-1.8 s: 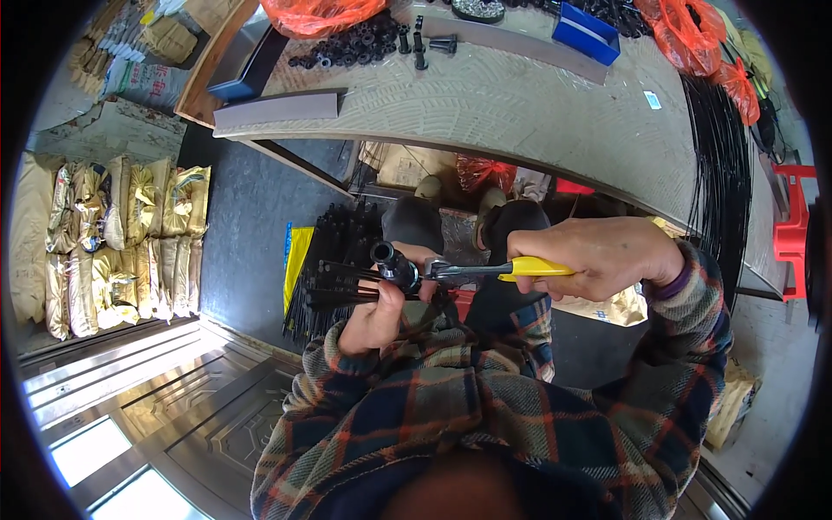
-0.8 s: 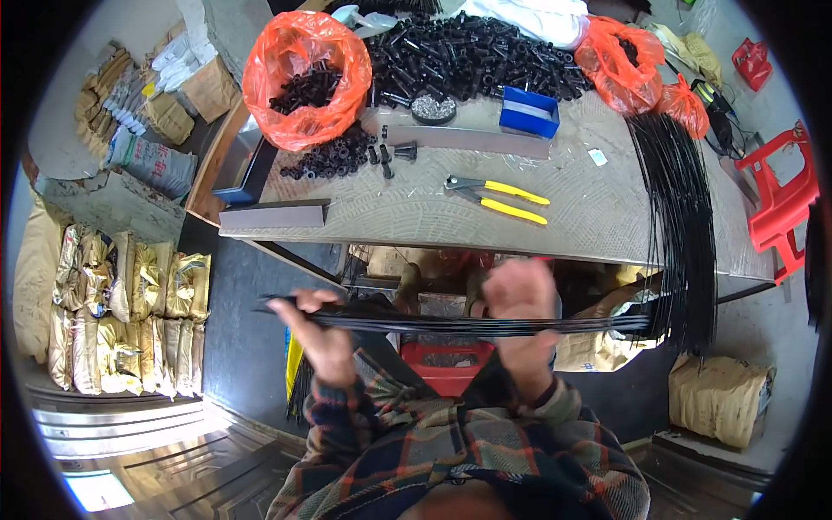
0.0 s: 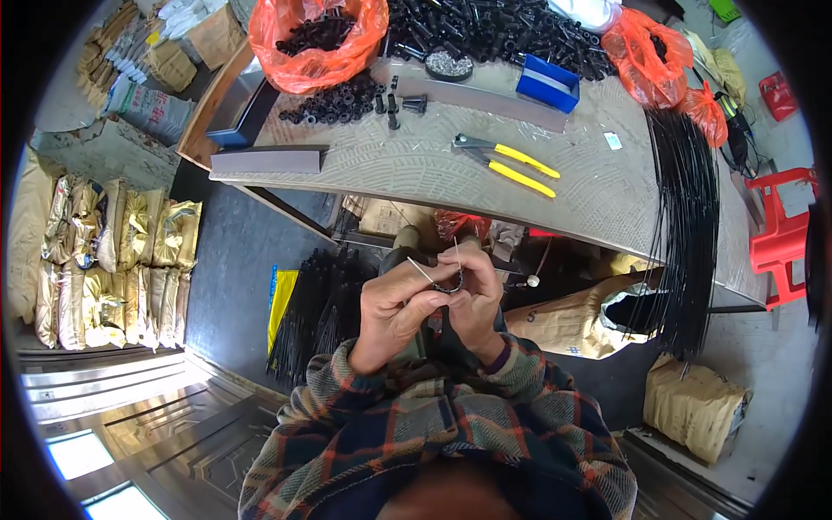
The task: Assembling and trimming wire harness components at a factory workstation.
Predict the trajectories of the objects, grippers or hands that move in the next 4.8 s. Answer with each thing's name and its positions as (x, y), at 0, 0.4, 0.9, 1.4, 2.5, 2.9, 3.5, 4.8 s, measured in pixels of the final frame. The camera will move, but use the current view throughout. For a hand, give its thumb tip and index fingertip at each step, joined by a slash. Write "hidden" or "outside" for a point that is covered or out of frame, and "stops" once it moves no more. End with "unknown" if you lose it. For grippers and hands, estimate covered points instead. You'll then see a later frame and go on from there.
wired bundle of black ribs: (438, 309) (451, 309) (383, 286) (384, 294) (451, 243) (450, 247) (429, 268) (382, 328)
black plastic hub cap: hidden hidden hidden (372, 102) (449, 220) (453, 232) (434, 234) (383, 310)
left hand: (448, 304)/(447, 276) (441, 301)/(442, 294) (391, 293)/(390, 285) (396, 298)/(397, 289) (456, 255)/(451, 226) (453, 255)/(446, 227) (433, 253)/(425, 223) (366, 326)/(387, 301)
right hand: (444, 306)/(441, 255) (467, 302)/(444, 271) (389, 138)/(382, 129) (380, 109)/(375, 100) (459, 242)/(454, 212) (463, 236)/(454, 224) (445, 252)/(446, 225) (398, 338)/(408, 303)

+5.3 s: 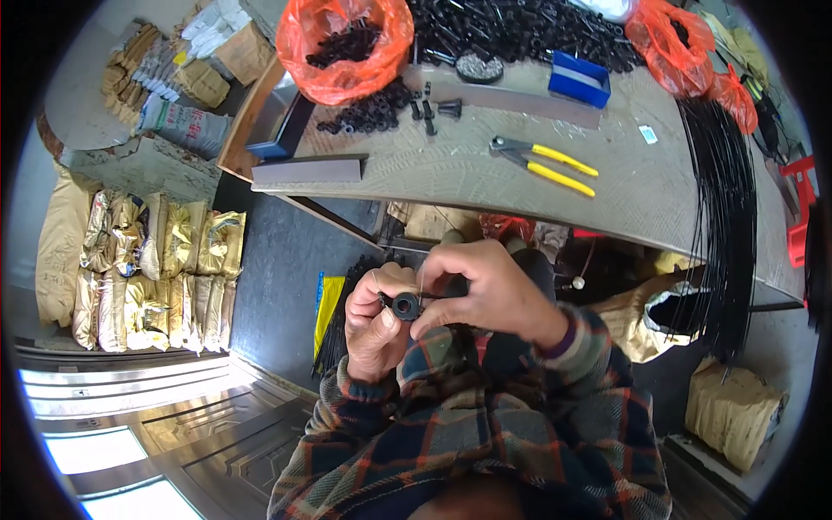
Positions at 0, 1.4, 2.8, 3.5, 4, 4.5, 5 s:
wired bundle of black ribs: (411, 320) (407, 321) (436, 321) (456, 328) (478, 307) (494, 292) (503, 302)
black plastic hub cap: (404, 305) (391, 313) (435, 308) (455, 317) (453, 308) (464, 305) (473, 315)
left hand: (392, 318)/(404, 295) (411, 327)/(403, 277) (438, 327)/(462, 293) (444, 332)/(480, 322) (443, 318)/(476, 318) (457, 315)/(487, 315) (475, 329)/(492, 322)
right hand: (414, 334)/(431, 297) (431, 310)/(429, 294) (565, 194)/(568, 190) (541, 177)/(494, 176) (477, 235)/(469, 252) (511, 278)/(511, 278) (510, 282)/(510, 280)

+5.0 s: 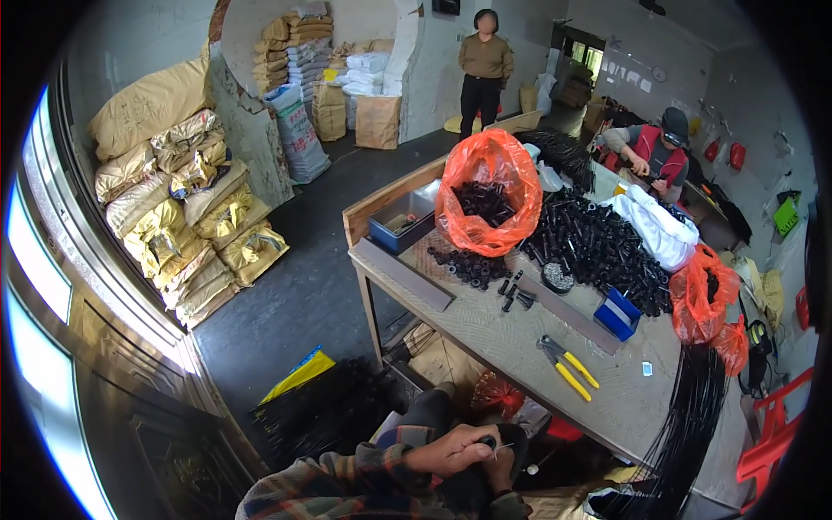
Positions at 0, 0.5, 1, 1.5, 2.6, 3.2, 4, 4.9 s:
yellow-handled end-cutting pliers: (567, 365) (567, 365) (570, 360) (545, 416) (531, 459) (526, 477) (526, 454) (587, 308)
wired bundle of black ribs: (485, 451) (482, 453) (466, 420) (466, 426) (462, 451) (470, 459) (471, 451) (472, 424)
black plastic hub cap: (487, 442) (484, 443) (469, 409) (468, 410) (462, 443) (472, 453) (473, 445) (474, 418)
left hand: (490, 451)/(493, 454) (483, 449)/(489, 453) (464, 415)/(469, 425) (463, 405)/(473, 422) (466, 477)/(490, 440) (472, 491)/(506, 447) (481, 482)/(502, 443) (471, 418)/(490, 415)
right hand: (486, 443)/(486, 442) (484, 443)/(484, 442) (565, 374)/(581, 369) (549, 425)/(548, 408) (529, 486)/(524, 465) (526, 503)/(519, 482) (524, 480)/(529, 451) (563, 326)/(566, 326)

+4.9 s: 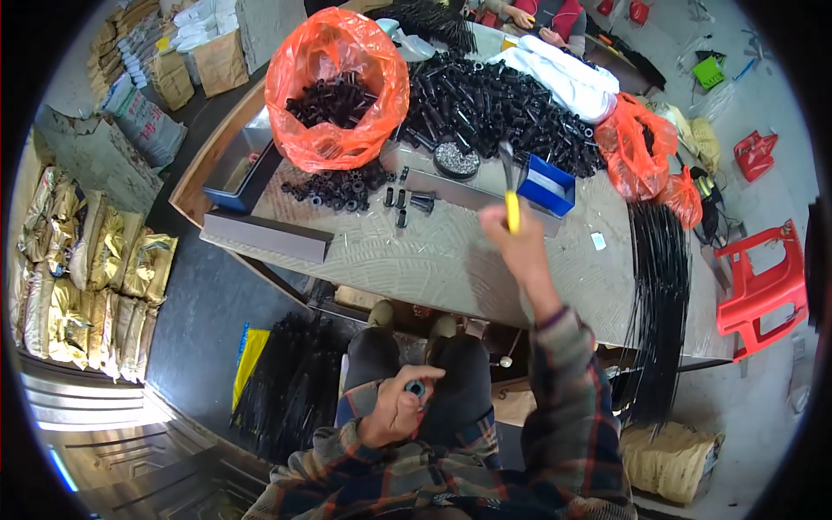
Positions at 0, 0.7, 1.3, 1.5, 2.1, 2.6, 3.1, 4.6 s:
yellow-handled end-cutting pliers: (512, 198) (469, 136) (478, 311) (476, 357) (476, 400) (491, 401) (477, 405) (456, 418)
wired bundle of black ribs: (415, 396) (416, 388) (387, 381) (393, 408) (396, 432) (405, 435) (405, 438) (399, 440)
black plastic hub cap: (415, 387) (417, 381) (386, 372) (392, 399) (393, 424) (402, 426) (404, 430) (398, 431)
left hand: (409, 397)/(433, 369) (411, 386)/(439, 369) (366, 380)/(409, 361) (379, 413)/(416, 385) (380, 439)/(413, 407) (391, 444)/(425, 404) (395, 450)/(422, 410) (395, 449)/(410, 413)
right hand: (485, 222)/(489, 221) (468, 153)/(475, 152) (433, 362)/(435, 349) (417, 407)/(424, 390) (413, 422)/(417, 419) (431, 416)/(438, 413) (419, 432)/(425, 422) (415, 423)/(418, 422)

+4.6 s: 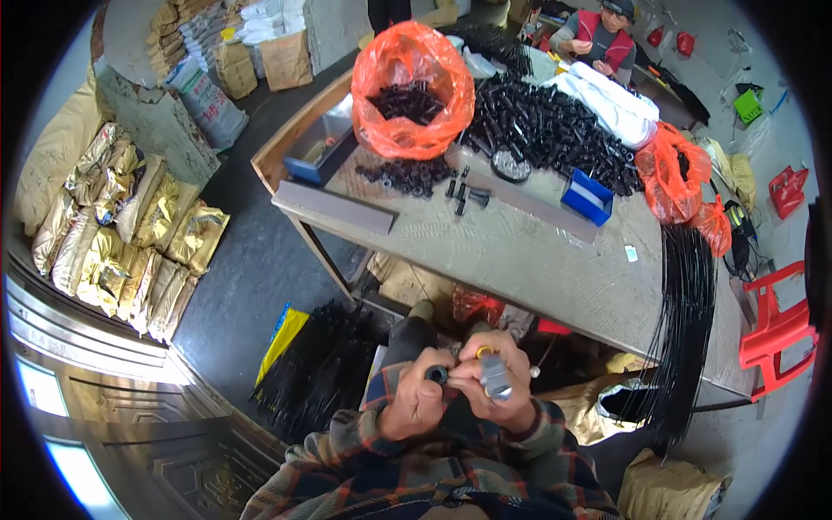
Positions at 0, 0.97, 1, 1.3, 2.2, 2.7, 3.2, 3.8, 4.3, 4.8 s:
yellow-handled end-cutting pliers: (491, 369) (496, 372) (496, 370) (493, 365) (491, 363) (488, 379) (489, 354) (489, 356) (507, 379) (508, 365)
wired bundle of black ribs: (437, 383) (435, 384) (435, 385) (430, 383) (428, 379) (424, 384) (422, 377) (424, 378) (429, 373) (435, 362)
black plastic hub cap: (437, 374) (426, 365) (424, 365) (420, 361) (416, 355) (410, 362) (412, 352) (413, 357) (425, 357) (434, 352)
left hand: (434, 386)/(449, 364) (410, 378)/(440, 367) (409, 375)/(440, 366) (403, 371)/(438, 358) (401, 364)/(439, 343) (405, 376)/(433, 344) (399, 362)/(436, 330) (410, 374)/(432, 333) (412, 361)/(458, 354) (414, 361)/(443, 325)
right hand: (453, 373)/(456, 368) (501, 375)/(492, 353) (504, 370)/(494, 344) (509, 360)/(492, 332) (506, 364)/(492, 329) (502, 393)/(483, 370) (505, 350)/(494, 320) (512, 362)/(507, 344) (526, 394)/(508, 379) (516, 389)/(505, 371)

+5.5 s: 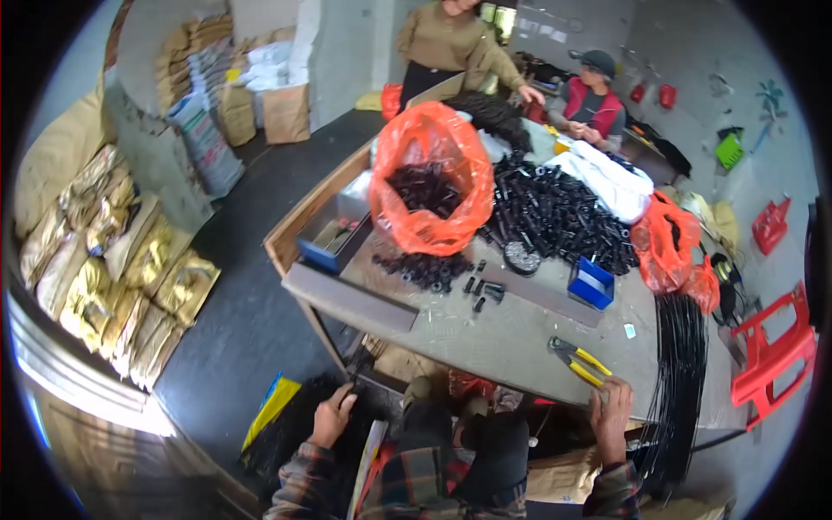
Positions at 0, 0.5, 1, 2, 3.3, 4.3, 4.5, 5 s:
bunch of loose black rods: hidden hidden hidden (679, 367) (701, 275) (608, 304) (598, 339) (600, 352)
left hand: (351, 399)/(347, 385) (444, 446)/(445, 423) (449, 448)/(449, 442) (449, 446)/(448, 442) (444, 445)/(444, 441) (628, 319)/(631, 304) (620, 349)/(625, 321) (623, 348)/(623, 335)
right hand: (595, 395)/(604, 386) (651, 384)/(666, 374) (664, 376)/(685, 366) (672, 367)/(678, 368) (688, 292)/(697, 284) (587, 388)/(603, 358) (577, 390)/(559, 385) (594, 387)/(592, 387)

